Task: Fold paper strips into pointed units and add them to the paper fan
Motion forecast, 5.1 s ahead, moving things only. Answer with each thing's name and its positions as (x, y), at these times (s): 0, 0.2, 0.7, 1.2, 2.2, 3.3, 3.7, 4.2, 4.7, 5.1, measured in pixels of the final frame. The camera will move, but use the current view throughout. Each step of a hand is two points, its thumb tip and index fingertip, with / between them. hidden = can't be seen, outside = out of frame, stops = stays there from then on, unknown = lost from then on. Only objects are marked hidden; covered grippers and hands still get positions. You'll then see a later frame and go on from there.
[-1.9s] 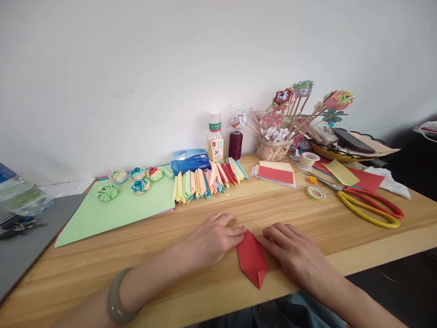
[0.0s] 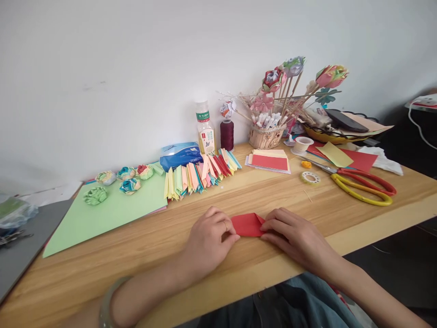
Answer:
red paper strip with pointed ends: (246, 225) (245, 226) (246, 225) (246, 225) (246, 225) (238, 236) (238, 226) (242, 225) stops
left hand: (238, 235)/(235, 240) (239, 235)/(237, 241) (236, 229)/(233, 238) (235, 230)/(231, 238) (236, 238)/(241, 234) (234, 231)/(239, 219) (228, 220)/(235, 217) (228, 225)/(231, 229) (232, 236)/(234, 235) (229, 230)/(232, 236)
right hand: (264, 233)/(263, 233) (263, 226)/(264, 233) (262, 224)/(266, 232) (260, 224)/(266, 230) (280, 238)/(260, 231) (255, 258)/(235, 244) (258, 227)/(245, 221) (260, 223)/(252, 223) (258, 222)/(255, 227) (256, 217)/(258, 225)

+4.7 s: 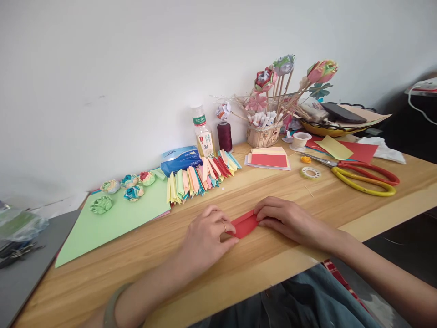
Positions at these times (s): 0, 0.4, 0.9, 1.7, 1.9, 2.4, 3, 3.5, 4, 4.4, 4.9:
left hand: (235, 236)/(237, 235) (232, 230)/(236, 236) (234, 226)/(234, 233) (236, 226)/(245, 226) (235, 230)/(244, 225) (237, 246)/(243, 229) (231, 243)/(239, 230) (234, 246)/(241, 230) (220, 236)/(230, 244) (239, 241)/(237, 232) (239, 239)/(235, 243)
right hand: (260, 220)/(258, 225) (258, 216)/(260, 223) (258, 214)/(260, 223) (264, 211)/(254, 211) (255, 252)/(240, 222) (258, 263)/(240, 221) (260, 250)/(243, 218) (262, 252)/(242, 221) (261, 238)/(244, 223) (251, 231)/(244, 230) (251, 230)/(251, 232)

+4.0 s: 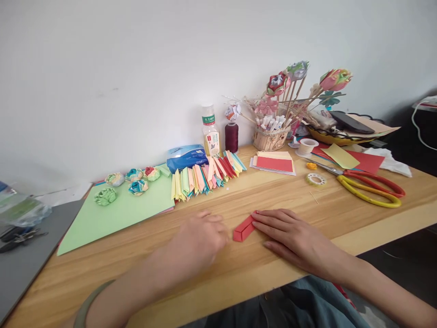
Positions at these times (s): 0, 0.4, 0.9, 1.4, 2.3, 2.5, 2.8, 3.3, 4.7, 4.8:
red paper strip with pointed ends: (247, 227) (244, 230) (245, 229) (242, 225) (242, 224) (239, 224) (237, 217) (239, 224) (261, 233) (255, 227)
left hand: (224, 235)/(233, 244) (242, 241)/(241, 233) (243, 239)/(238, 244) (236, 228)/(234, 235) (228, 225)/(228, 228) (229, 226)/(230, 227) (229, 221)/(229, 225) (232, 224)/(235, 232) (244, 238)/(250, 239) (246, 232)/(249, 231)
right hand: (265, 240)/(248, 224) (255, 232)/(247, 231) (255, 232)/(254, 233) (249, 222)/(253, 226) (256, 204)/(259, 210) (251, 217)/(249, 218) (245, 216)/(242, 217) (243, 223)/(247, 238) (282, 235)/(272, 237) (277, 228)/(269, 230)

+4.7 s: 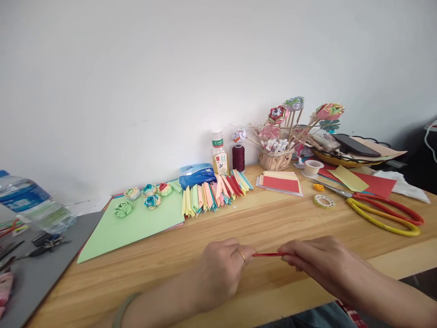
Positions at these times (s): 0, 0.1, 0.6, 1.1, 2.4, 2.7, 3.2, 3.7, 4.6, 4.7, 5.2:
red paper strip with pointed ends: (267, 254) (261, 247) (264, 248) (274, 216) (233, 189) (233, 189) hidden hidden hidden hidden hidden
red rectangular paper strip: (281, 184) (281, 184) (281, 184) (281, 184) (279, 182) (264, 218) (248, 215) (262, 208) (256, 217) (257, 217) (260, 221)
left hand: (250, 256)/(256, 259) (251, 250)/(255, 250) (249, 245)/(259, 261) (246, 235)/(246, 240) (248, 252)/(251, 256) (242, 244)/(250, 248) (224, 210)/(232, 211) (223, 213)/(236, 205) (251, 220)/(250, 228) (251, 220)/(251, 229) (245, 225)/(248, 229)
right hand: (287, 256)/(278, 259) (281, 248)/(275, 252) (286, 253)/(270, 253) (291, 219)/(287, 228) (287, 183)/(289, 188) (278, 216)/(270, 217) (248, 205)/(248, 211) (263, 199)/(262, 207) (267, 213)/(263, 223) (268, 216)/(266, 223) (272, 213)/(269, 214)

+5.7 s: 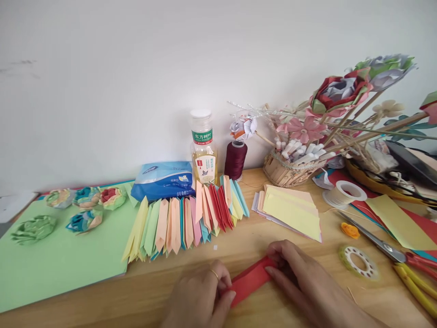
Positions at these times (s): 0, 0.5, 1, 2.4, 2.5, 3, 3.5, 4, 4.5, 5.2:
red rectangular paper strip: (251, 280) (249, 280) (250, 279) (245, 284) (244, 287) (238, 294) (228, 312) outside outside outside
left hand: (223, 290)/(226, 290) (220, 287)/(226, 292) (218, 284)/(225, 295) (220, 325)/(231, 303) (211, 326)/(226, 302) (204, 315)/(225, 302) outside outside/(190, 314) outside outside
right hand: (271, 264)/(269, 262) (271, 260)/(270, 264) (272, 260)/(274, 267) (292, 312)/(265, 288) (297, 315)/(266, 289) (255, 319)/(238, 301) (242, 320)/(238, 303) outside/(226, 284) outside outside

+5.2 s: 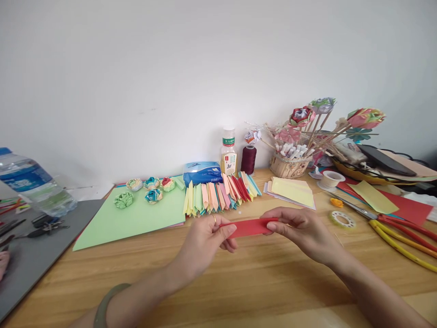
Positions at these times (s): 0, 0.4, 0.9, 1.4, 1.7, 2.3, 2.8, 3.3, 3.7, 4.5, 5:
red rectangular paper strip: (251, 227) (255, 227) (253, 223) (252, 227) (255, 227) (261, 239) (264, 248) (264, 248) (257, 249) (257, 249) (269, 248)
left hand: (241, 223)/(235, 236) (242, 231)/(238, 236) (238, 229)/(235, 224) (235, 227)/(230, 238) (235, 228)/(230, 241) (242, 238)/(244, 239) (248, 256)/(253, 254) (245, 259)/(251, 248) (238, 254)/(245, 246) (233, 251)/(239, 246) (260, 249)/(260, 246)
right hand: (264, 223)/(259, 226) (270, 220)/(267, 220) (271, 218)/(267, 219) (273, 221)/(273, 226) (276, 220)/(277, 225) (286, 237)/(277, 242) (283, 257)/(274, 253) (283, 257)/(271, 251) (287, 260)/(269, 251) (295, 265)/(270, 244) (290, 266)/(268, 248)

